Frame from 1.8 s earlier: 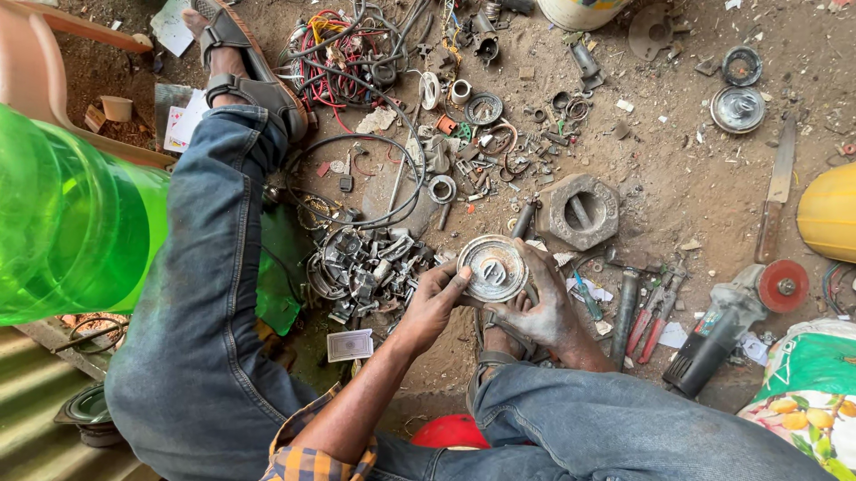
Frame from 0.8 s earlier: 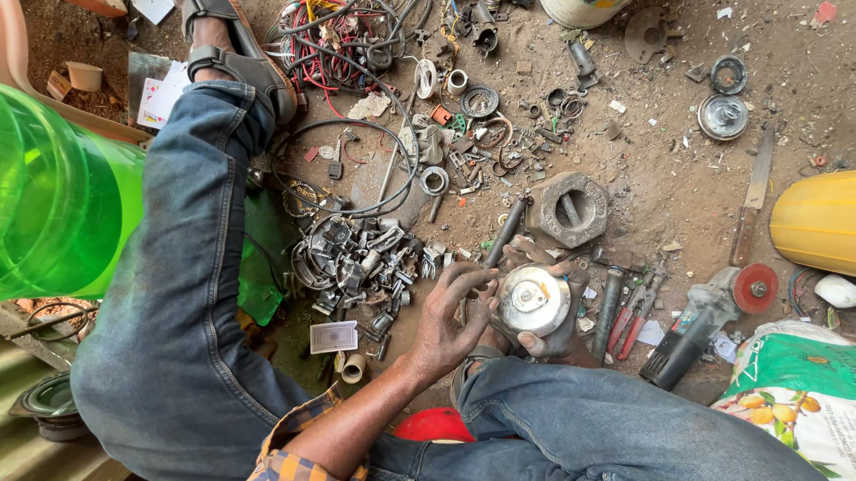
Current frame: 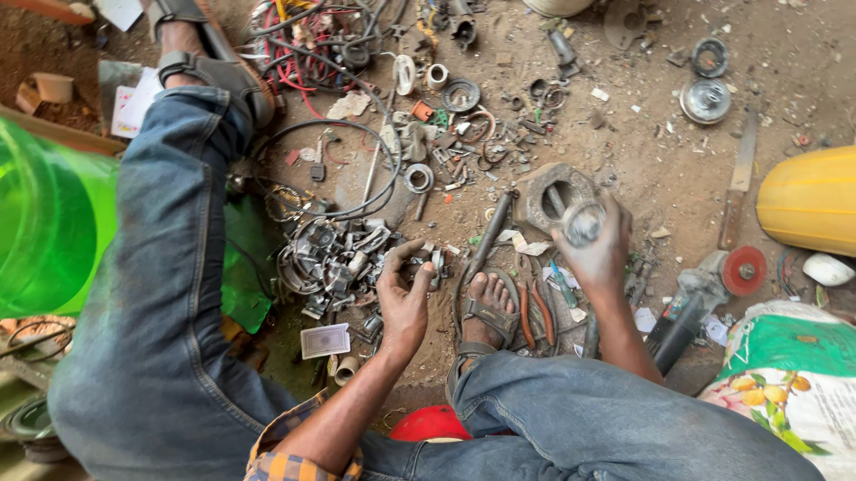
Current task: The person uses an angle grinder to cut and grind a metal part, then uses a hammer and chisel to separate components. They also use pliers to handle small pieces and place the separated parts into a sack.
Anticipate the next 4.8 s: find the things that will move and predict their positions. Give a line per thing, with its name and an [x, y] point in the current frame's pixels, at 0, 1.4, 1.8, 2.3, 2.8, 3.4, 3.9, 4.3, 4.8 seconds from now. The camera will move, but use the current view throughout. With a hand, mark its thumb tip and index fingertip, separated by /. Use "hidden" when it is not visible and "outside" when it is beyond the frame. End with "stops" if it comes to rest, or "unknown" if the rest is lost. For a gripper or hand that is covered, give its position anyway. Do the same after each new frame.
round silver metal disc part: [583, 223] [581, 203] [581, 203] [581, 203] [581, 203] [575, 208] stops
angle grinder with red disc: [701, 305] [721, 308] [769, 336] [709, 296] [690, 298] [643, 282] [637, 282] stops
left hand: [429, 264]/[422, 243] [551, 294]/[553, 281] [613, 381]/[647, 349] [602, 378]/[617, 330] [552, 248]/[548, 199] [553, 206]/[542, 199] [548, 205]/[540, 199] stops
right hand: [553, 234]/[607, 191] [679, 314]/[689, 317] [711, 356]/[699, 334] [664, 307]/[663, 290] [642, 320]/[683, 304] [612, 317]/[662, 275] [608, 319]/[655, 281] [603, 318]/[657, 278] [599, 315]/[649, 279]

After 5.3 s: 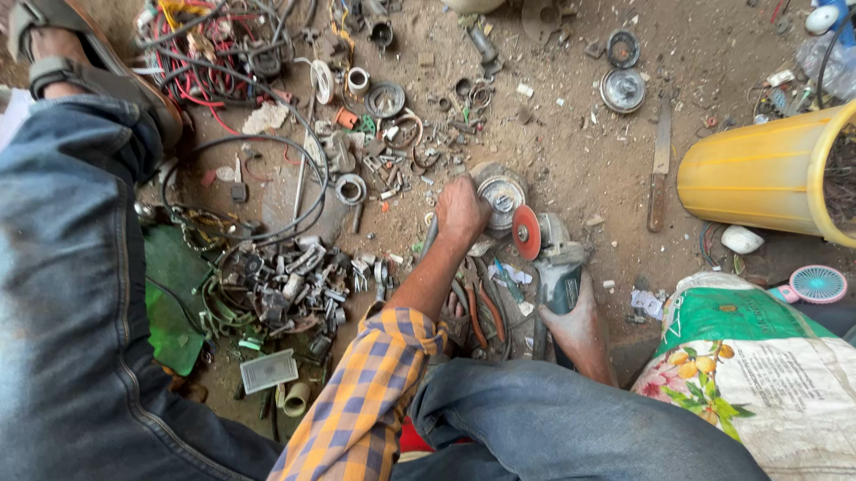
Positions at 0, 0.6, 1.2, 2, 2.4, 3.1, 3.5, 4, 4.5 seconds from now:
angle grinder with red disc: [558, 273] [561, 277] [607, 325] [601, 311] [592, 287] [562, 262] [551, 265] [546, 269] [583, 300]
left hand: [476, 198]/[470, 192] [480, 200]/[473, 192] [472, 231]/[497, 210] [482, 204]/[469, 194] [485, 200]/[464, 176] [484, 200]/[472, 175] [492, 206]/[473, 177] [491, 202]/[472, 177] [412, 215]/[412, 231]
right hand: [540, 306]/[580, 265] [543, 307]/[580, 272] [582, 344]/[614, 332] [572, 338]/[604, 320] [560, 322]/[600, 293] [539, 299]/[583, 255] [530, 301]/[575, 255] [526, 308]/[573, 266] [554, 334]/[591, 302]

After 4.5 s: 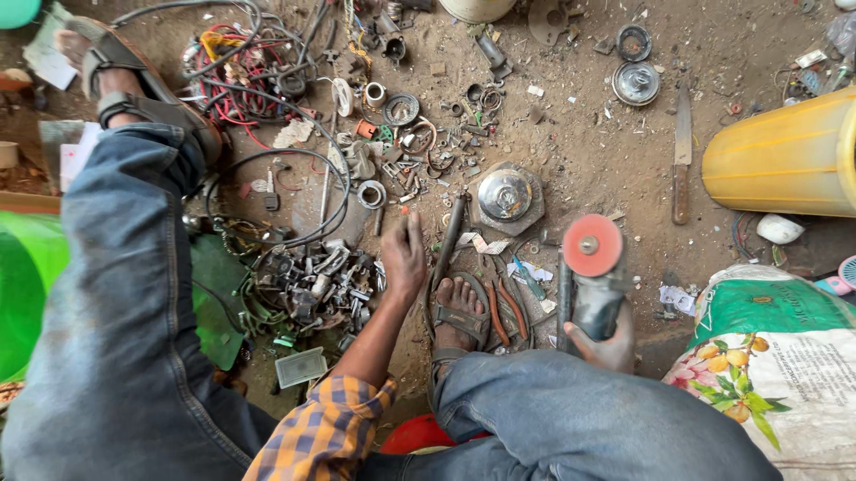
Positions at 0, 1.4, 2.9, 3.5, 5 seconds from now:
angle grinder with red disc: [595, 290] [602, 256] [564, 257] [559, 249] [531, 209]
orange-handled pliers: [504, 302] [444, 295] [429, 266] [423, 288] [457, 217]
left hand: [421, 216]/[422, 233] [464, 303]/[457, 266] [423, 280]/[422, 246] [427, 301]/[442, 289] [446, 238]/[448, 201]
right hand: [568, 326]/[603, 291] [572, 287]/[583, 263] [541, 288]/[552, 252] [538, 280]/[546, 247] [512, 236]/[524, 210]

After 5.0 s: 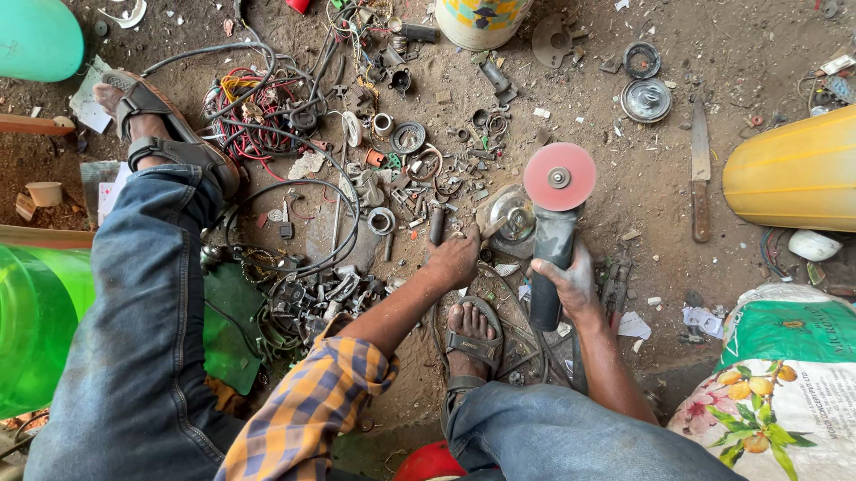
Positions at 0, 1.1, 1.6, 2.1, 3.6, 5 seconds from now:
round silver metal disc part: [514, 216] [524, 227] stops
angle grinder with red disc: [554, 234] [583, 302] [585, 305] [588, 302] [588, 302] [590, 277]
orange-handled pliers: [479, 240] [501, 255] [505, 258] [509, 260] [515, 257] [513, 252]
left hand: [467, 261]/[470, 224] [496, 284]/[492, 278] [505, 283]/[499, 281] [509, 296]/[505, 289] [517, 284]/[510, 285] [513, 282]/[507, 280]
right hand: [534, 263]/[547, 234] [560, 343]/[604, 302] [557, 343]/[609, 302] [560, 341]/[615, 299] [560, 343]/[619, 305] [571, 320]/[606, 281]

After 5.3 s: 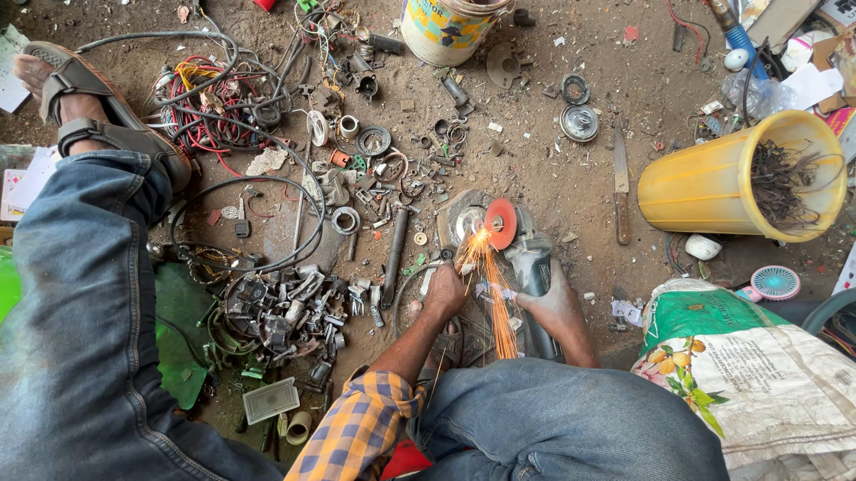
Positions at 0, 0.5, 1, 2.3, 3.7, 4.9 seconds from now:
round silver metal disc part: [472, 226] [473, 228] [474, 229] [476, 229] [489, 232] [490, 233]
angle grinder with red disc: [530, 262] [528, 250] [529, 245] [527, 227] [554, 244] [549, 232]
orange-handled pliers: [459, 255] [458, 254] [458, 255] [461, 253] [477, 257] [477, 254]
right hand: [520, 299]/[545, 264] [523, 284]/[541, 249] [523, 278]/[540, 245] [520, 263]/[546, 220] [545, 275]/[559, 237] [550, 262]/[559, 230]

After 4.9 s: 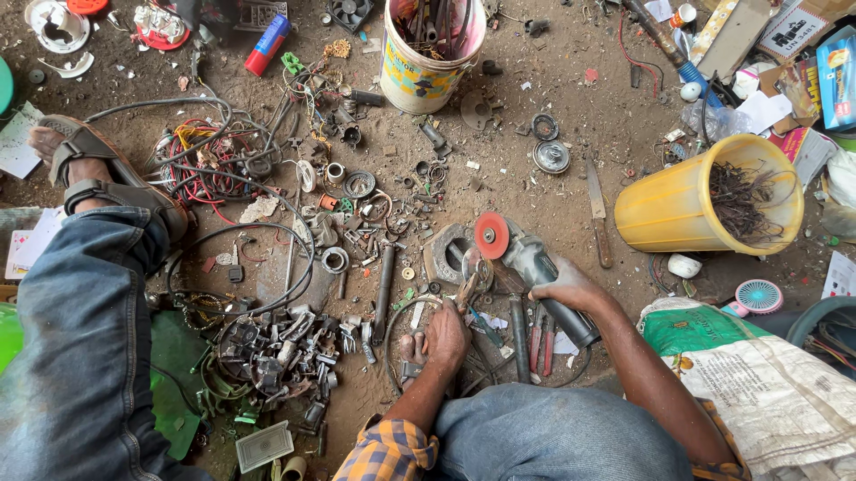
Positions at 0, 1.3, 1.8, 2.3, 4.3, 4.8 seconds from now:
round silver metal disc part: [476, 271] [475, 264] [534, 202] [559, 170] stops
angle grinder with red disc: [532, 267] [557, 326] [597, 331] [605, 326] [625, 279] [814, 410]
orange-handled pliers: [465, 293] [447, 289] [500, 230] [425, 281] [396, 268] [396, 268]
white and green printed sack: [749, 387] [749, 387] [749, 387] [749, 387] [749, 387] [726, 390]
left hand: [457, 317]/[451, 314] [452, 320]/[445, 320] [500, 255]/[498, 250] [418, 311]/[410, 267] unknown
right hand: [535, 297]/[542, 266] [533, 364]/[548, 334] [547, 363]/[564, 337] [552, 352]/[564, 332] [560, 275]/[580, 273] [639, 402]/[690, 392]

